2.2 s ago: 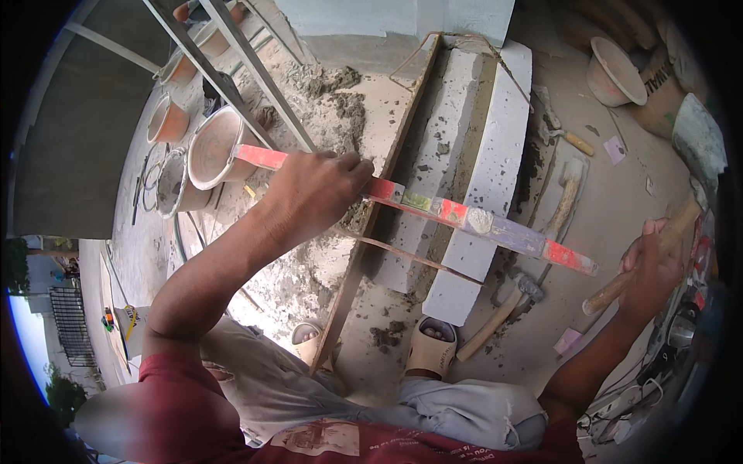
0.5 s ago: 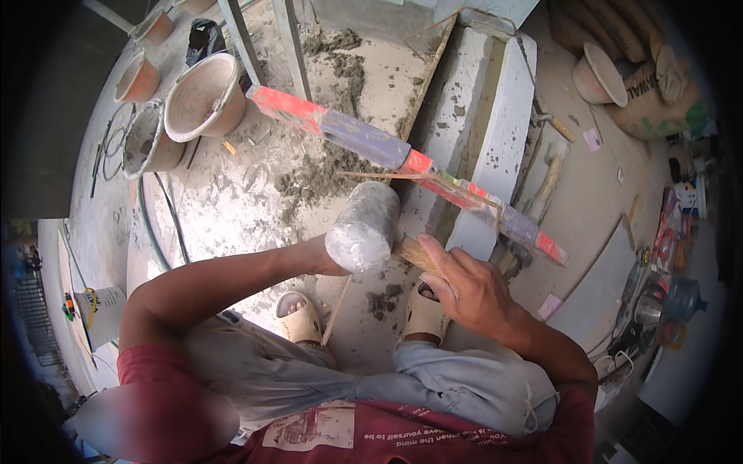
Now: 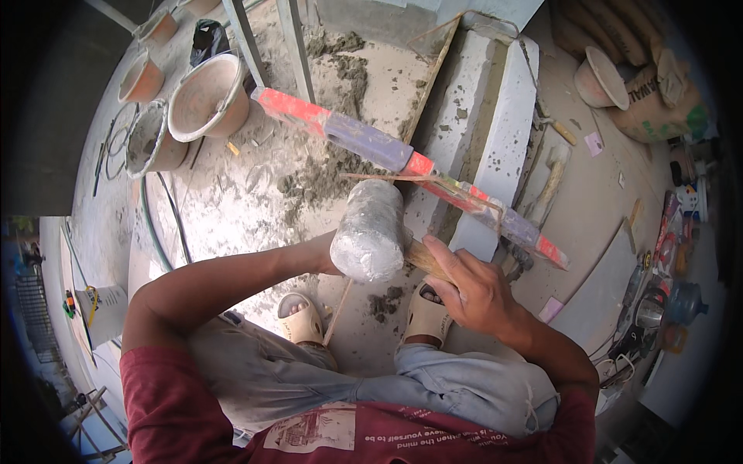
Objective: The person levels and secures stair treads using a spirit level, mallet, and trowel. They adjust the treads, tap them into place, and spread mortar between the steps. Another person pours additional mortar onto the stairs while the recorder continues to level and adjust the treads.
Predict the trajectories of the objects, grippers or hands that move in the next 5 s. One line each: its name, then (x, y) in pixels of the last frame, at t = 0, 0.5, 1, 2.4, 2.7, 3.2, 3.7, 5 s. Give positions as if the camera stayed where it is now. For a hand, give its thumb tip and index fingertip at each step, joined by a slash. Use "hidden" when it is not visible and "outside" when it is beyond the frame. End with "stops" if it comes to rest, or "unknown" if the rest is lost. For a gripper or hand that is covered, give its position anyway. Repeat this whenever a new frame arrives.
rubber mallet with wooden handle: (413, 251) (412, 249) (409, 244) (458, 123) (461, 109) (453, 123) (474, 115) (457, 127)
long thin tile panel: (402, 162) (402, 163) (398, 161) (390, 184) stops
left hand: (379, 264)/(399, 237) (377, 266)/(394, 238) (379, 259)/(394, 232) (375, 249)/(375, 236) (372, 249)/(369, 243) (376, 250)/(371, 248) (375, 247)/(371, 242) (375, 247)/(368, 250)
right hand: (433, 283)/(430, 236) (431, 278)/(430, 236) (432, 277)/(430, 233) (475, 143)/(478, 122) (466, 134)/(470, 113) (460, 143)/(469, 125) (471, 140)/(477, 115) (463, 145)/(475, 133)

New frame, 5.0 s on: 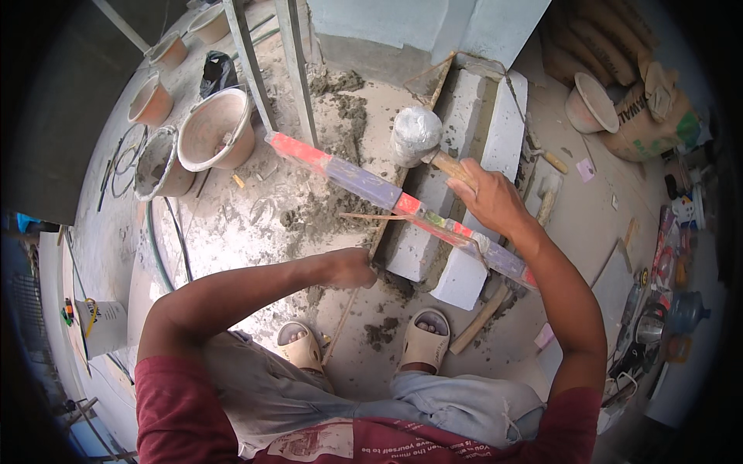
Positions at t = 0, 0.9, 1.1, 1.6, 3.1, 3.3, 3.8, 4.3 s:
rubber mallet with wooden handle: (447, 165) (504, 171) (502, 173) (503, 175) (496, 179) stops
long thin tile panel: (385, 220) (388, 232) (388, 232) (388, 232) (397, 235) (394, 230) (390, 232) (395, 229)
left hand: (371, 279)/(365, 282) (360, 252)/(357, 254) (363, 232)/(353, 242) (372, 235)/(358, 239) (391, 221)/(389, 236) (388, 220)/(384, 237) (391, 215)/(388, 233) (390, 217)/(384, 239)
right hand: (453, 182)/(464, 170) (510, 185)/(513, 190) (511, 188)/(514, 193) (516, 192)/(524, 186) (382, 314)/(389, 311) (378, 317)/(383, 311) (386, 281)/(378, 258) (386, 271)/(386, 259)

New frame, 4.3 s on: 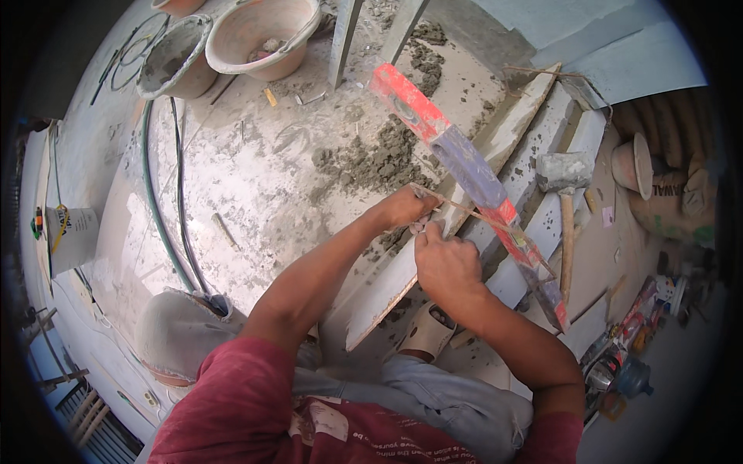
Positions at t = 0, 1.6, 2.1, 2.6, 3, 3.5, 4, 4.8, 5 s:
long thin tile panel: (453, 215) (445, 209) stops
left hand: (446, 197)/(428, 216) (425, 201)/(437, 197) (428, 198)/(436, 189) (427, 194)/(429, 191) (425, 195)/(426, 192) (424, 195)/(426, 192) (421, 198)/(421, 193) (431, 196)/(429, 192) (425, 195)/(428, 194)
right hand: (429, 256)/(431, 242) (356, 244)/(371, 238) (350, 251)/(368, 244) (347, 253)/(365, 248) (350, 242)/(368, 236) (345, 248)/(361, 242) (345, 243)/(366, 239) (344, 249)/(366, 244) (343, 244)/(360, 239)

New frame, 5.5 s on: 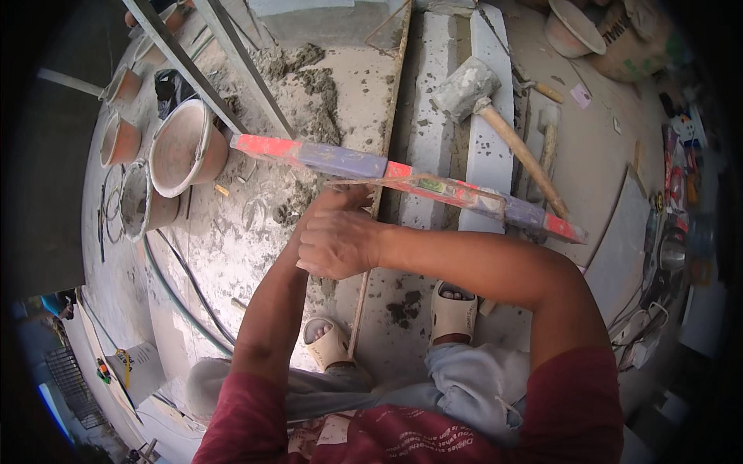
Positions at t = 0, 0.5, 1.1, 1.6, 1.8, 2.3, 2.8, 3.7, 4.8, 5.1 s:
left hand: (364, 190)/(365, 195) (355, 201)/(357, 201) (369, 194)/(367, 187) (374, 187)/(368, 190) (370, 186)/(368, 197) (373, 177)/(366, 199) (372, 181)/(367, 200) (375, 186)/(370, 195) (370, 178)/(366, 194) (370, 177)/(366, 192)
right hand: (306, 269)/(322, 257) (299, 271)/(317, 260) (299, 279)/(312, 268) (377, 333)/(389, 320) (453, 306)/(468, 295) (497, 285)/(511, 283) (387, 264)/(377, 259) (380, 265)/(382, 261) (380, 270)/(374, 264) (399, 278)/(373, 261)

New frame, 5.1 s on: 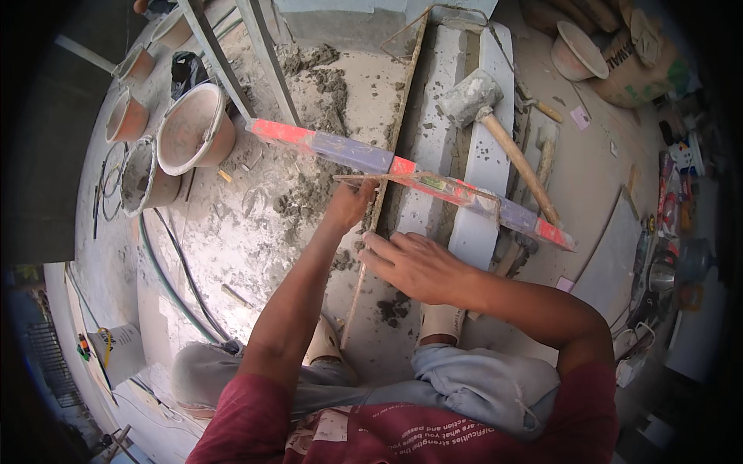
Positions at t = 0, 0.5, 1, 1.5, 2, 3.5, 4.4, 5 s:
red and purple spirit level: (403, 171) (403, 171) (428, 130) (484, 16) (476, 35) (477, 29) stops
rubber mallet with wooden handle: (497, 131) (497, 131) (497, 131) (497, 131) (497, 131) (447, 68) (465, 67) (489, 109)
long thin tile panel: (382, 191) (389, 177) (389, 177) (394, 143) (394, 149) (374, 156) (386, 169) (416, 150)
left hand: (374, 174)/(367, 189) (369, 195)/(362, 181) (349, 207)/(353, 186) (415, 131)/(375, 133) (415, 140)/(374, 146) (411, 171)/(368, 170) (421, 170)/(386, 171) (415, 67)/(417, 80)
right hand: (394, 271)/(371, 252) (522, 264)/(512, 233) (545, 209)/(547, 182) (555, 69)/(557, 53) (538, 69)/(543, 47) (460, 105)/(467, 116) (485, 111)/(492, 118) (507, 151)/(516, 132)

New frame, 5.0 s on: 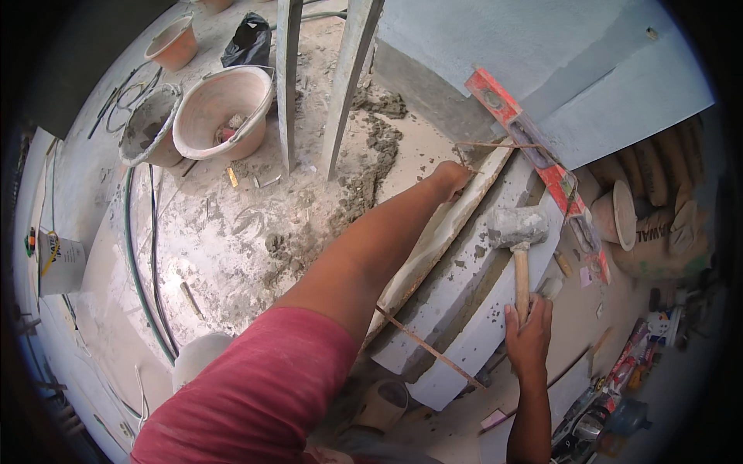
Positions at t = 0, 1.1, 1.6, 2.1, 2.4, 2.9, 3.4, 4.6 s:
rubber mallet with wooden handle: (521, 264) (526, 258) (537, 237) (537, 237) (537, 237) (516, 242) (510, 231) (503, 204)
long thin tile panel: (430, 249) (433, 251) (419, 240) (412, 239) (408, 237) (398, 233) (394, 230) (392, 232)
left hand: (474, 170)/(467, 183) (475, 158)/(467, 172) (469, 155)/(460, 167) (464, 153)/(454, 164) (459, 151)/(449, 164) (461, 154)/(447, 166) (457, 155)/(457, 156) (448, 154)/(458, 144)
right hand: (514, 309)/(532, 295) (531, 246)/(540, 242) (488, 163)/(491, 175) (480, 162)/(484, 174) (478, 162)/(481, 172) (505, 228)/(527, 221) (506, 241)/(507, 239) (499, 209)/(497, 211)

